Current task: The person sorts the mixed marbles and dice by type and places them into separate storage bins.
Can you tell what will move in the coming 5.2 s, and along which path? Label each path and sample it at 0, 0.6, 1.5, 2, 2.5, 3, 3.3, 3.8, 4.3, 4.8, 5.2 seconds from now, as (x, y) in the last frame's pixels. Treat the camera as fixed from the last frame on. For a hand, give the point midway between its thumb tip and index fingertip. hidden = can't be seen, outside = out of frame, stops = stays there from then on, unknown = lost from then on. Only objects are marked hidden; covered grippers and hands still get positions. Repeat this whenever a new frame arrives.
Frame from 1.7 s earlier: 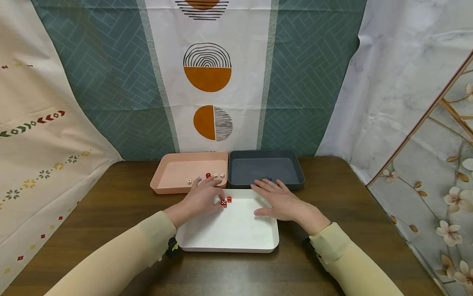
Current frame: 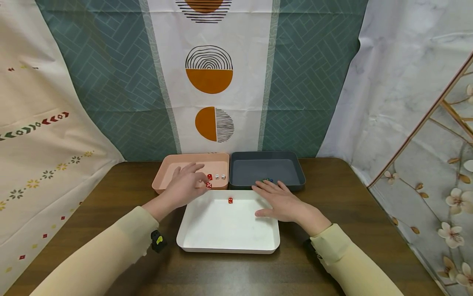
red die: (209, 185) (198, 178) (195, 172) (194, 169) (193, 167) (193, 166) (192, 166) (193, 166) (190, 182) stops
left hand: (204, 188) (194, 181) (191, 175) (189, 171) (188, 168) (189, 167) (189, 167) (188, 167) (189, 168) (194, 170) (204, 175)

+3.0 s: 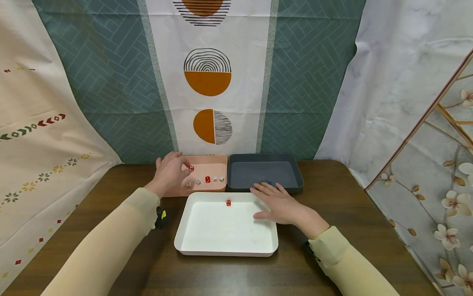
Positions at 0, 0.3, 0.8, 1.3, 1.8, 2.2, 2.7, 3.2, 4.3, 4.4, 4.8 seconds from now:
red die: (191, 168) (191, 168) (191, 168) (188, 184) stops
left hand: (187, 170) (187, 169) (187, 169) (187, 170) (192, 172) (202, 177) (214, 186) (223, 197) (226, 207) stops

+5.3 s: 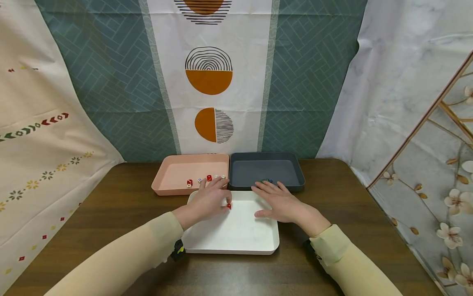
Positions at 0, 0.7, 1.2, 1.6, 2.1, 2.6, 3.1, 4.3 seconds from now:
red die: (229, 206) (229, 207) (227, 204) (220, 196) (211, 187) (202, 178) (194, 170) (192, 166)
left hand: (226, 209) (226, 209) (224, 206) (216, 199) (207, 189) (198, 178) (190, 172) (189, 167)

